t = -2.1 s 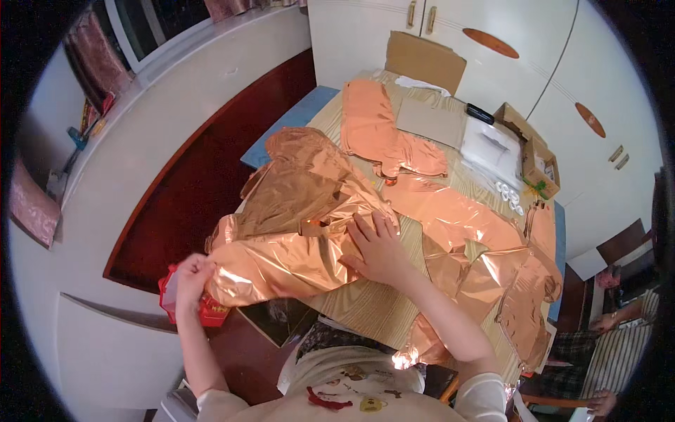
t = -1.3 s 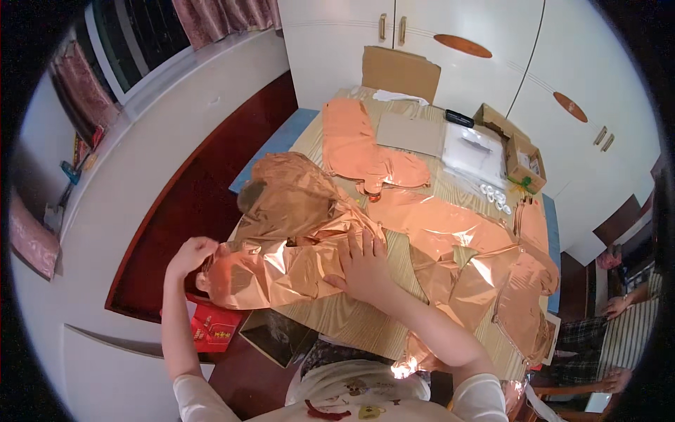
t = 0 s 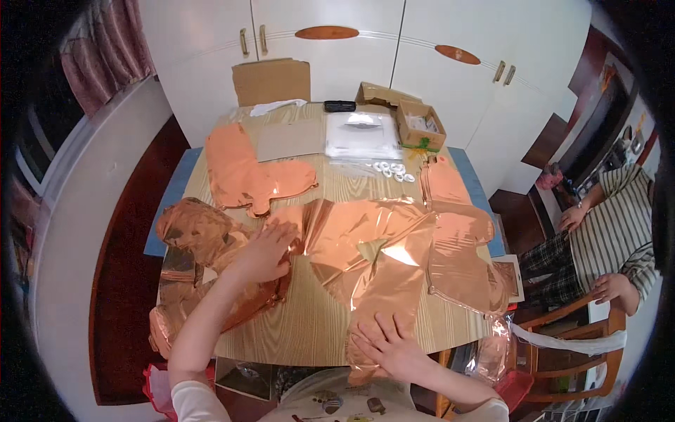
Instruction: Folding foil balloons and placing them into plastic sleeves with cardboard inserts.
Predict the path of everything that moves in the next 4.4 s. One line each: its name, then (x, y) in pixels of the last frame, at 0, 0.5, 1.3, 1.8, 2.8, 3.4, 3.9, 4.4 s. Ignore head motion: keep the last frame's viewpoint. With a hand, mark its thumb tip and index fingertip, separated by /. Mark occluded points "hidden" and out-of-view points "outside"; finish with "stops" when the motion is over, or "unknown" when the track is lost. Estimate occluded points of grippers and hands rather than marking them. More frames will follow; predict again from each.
rose-gold letter A foil balloon: (369, 245) (384, 249) (364, 264) (350, 268) (290, 280) stops
rose-gold curved letter foil balloon: (459, 237) (459, 237) (459, 237) (459, 237) (462, 229) (444, 247) (363, 264) (360, 276)
left hand: (290, 268)/(291, 231) (323, 313)/(326, 246) (286, 329)/(283, 327) (336, 320)/(341, 276) (432, 297)/(438, 270) (391, 228)/(394, 223) (327, 243)/(314, 212) (333, 284)/(329, 243)
right hand: (371, 375)/(358, 337) (448, 294)/(451, 287) (445, 316)/(443, 307) (450, 277)/(458, 251) (490, 241)/(487, 244) (431, 279)/(431, 270) (340, 330)/(337, 307) (396, 318)/(402, 290)

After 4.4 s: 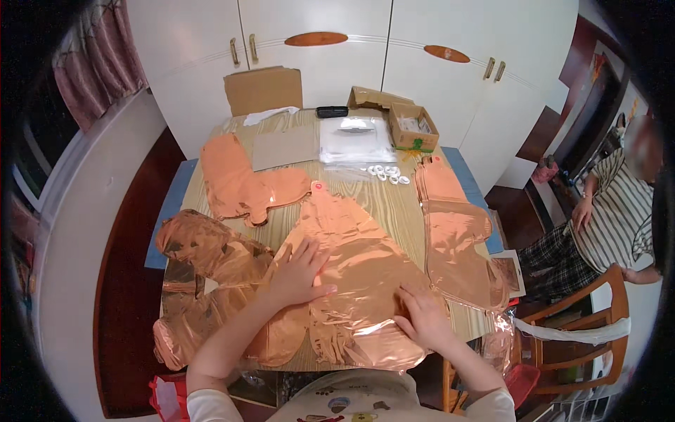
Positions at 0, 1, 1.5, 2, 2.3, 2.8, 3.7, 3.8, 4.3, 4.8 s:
rose-gold curved letter foil balloon: (359, 280) (362, 281) (356, 266) stops
rose-gold letter L foil balloon: (242, 185) (242, 185) (242, 185) (242, 185) (242, 185) (238, 183) (238, 183) (237, 183) (239, 183) (262, 132)
right hand: (396, 319)/(400, 291) (406, 334)/(411, 303) outside (279, 252)/(271, 229) (244, 216)/(243, 204) (244, 205)/(250, 207) (240, 214)/(244, 209) (239, 213)/(244, 209) (243, 206)/(249, 204) (268, 114)/(272, 114)

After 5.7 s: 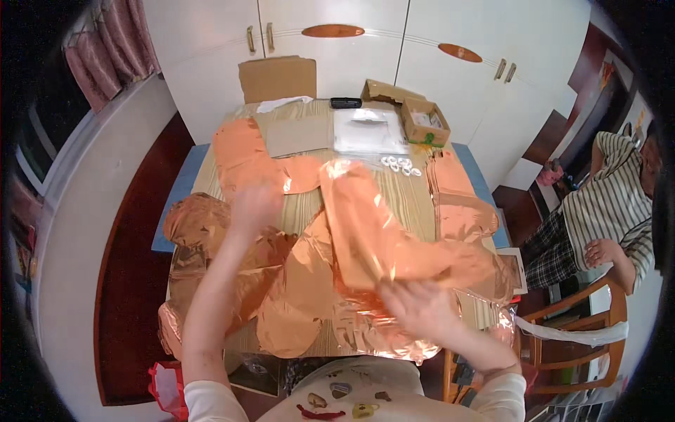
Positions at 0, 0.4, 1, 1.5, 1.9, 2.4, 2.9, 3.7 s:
rose-gold letter L foil balloon: (382, 241) (384, 280) (376, 280) (372, 274) (374, 277) stops
left hand: (275, 199)/(270, 190) (345, 281)/(340, 244) (359, 292)/(356, 250) (362, 293)/(357, 251) (358, 292)/(355, 251) stops
right hand: (395, 300)/(383, 281) (377, 354)/(367, 340) (401, 265)/(399, 249) (398, 269)/(397, 253) (400, 253)/(407, 233) (413, 275)/(406, 258) (400, 269)/(395, 249) (400, 262)/(410, 233)

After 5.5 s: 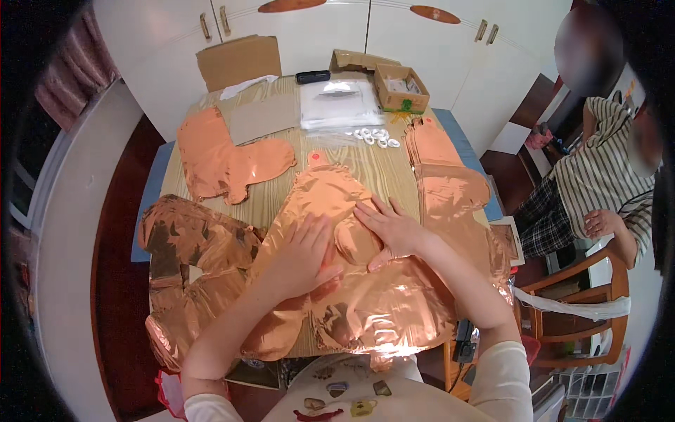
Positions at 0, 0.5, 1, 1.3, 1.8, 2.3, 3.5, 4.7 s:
left hand: (341, 269)/(331, 231) (366, 282)/(372, 243) unknown
right hand: (372, 272)/(358, 209) (371, 272)/(361, 209) (411, 343)/(404, 309) (442, 354)/(443, 343) (412, 340)/(413, 326) (369, 359)/(363, 324) (366, 357)/(346, 341) (392, 343)/(383, 312)

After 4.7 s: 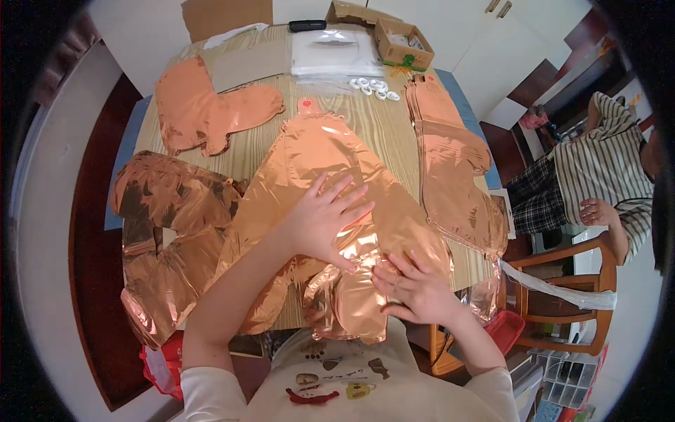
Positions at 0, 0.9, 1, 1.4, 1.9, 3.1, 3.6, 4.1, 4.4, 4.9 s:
rose-gold letter A foil balloon: (283, 232) (283, 232) (283, 232) (283, 232) (291, 227) (295, 224) (296, 225) (309, 227) (305, 228) (295, 227)
rose-gold letter L foil balloon: (337, 230) (337, 229) (337, 229) (337, 229) (330, 226) (326, 224) (312, 183) stops
left hand: (350, 271)/(370, 202) (350, 270)/(368, 202) (350, 270)/(370, 203) (351, 271)/(369, 202) (343, 268)/(360, 201) (332, 270)/(354, 209) (332, 271)/(357, 213) (331, 267)/(352, 211) (341, 220)/(344, 199) (332, 212)/(341, 166)
right hand: (384, 312)/(375, 278) (382, 307)/(381, 280) (377, 300)/(374, 269) (376, 298)/(373, 250) (369, 298)/(361, 247) (363, 310)/(358, 275) (390, 284)/(396, 250) (432, 268)/(444, 245) (364, 294)/(365, 276) (362, 281)/(349, 261)

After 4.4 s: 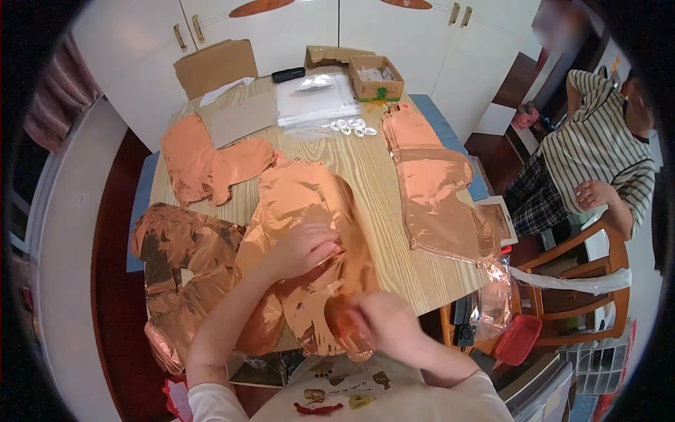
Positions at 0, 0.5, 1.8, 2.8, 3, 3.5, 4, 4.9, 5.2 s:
left hand: (332, 251)/(334, 232) (324, 245)/(326, 204) (322, 252)/(333, 215) (355, 290)/(368, 266) (355, 290)/(364, 266) (361, 264)/(350, 227) (346, 232)/(332, 181) (348, 218)/(330, 172) (339, 184)/(313, 151)
right hand: (355, 312)/(353, 296) (355, 302)/(340, 285) (383, 287)/(361, 279) (384, 290)/(367, 286) (384, 290)/(367, 286) (384, 288)/(365, 286) (385, 289)/(366, 287) stops

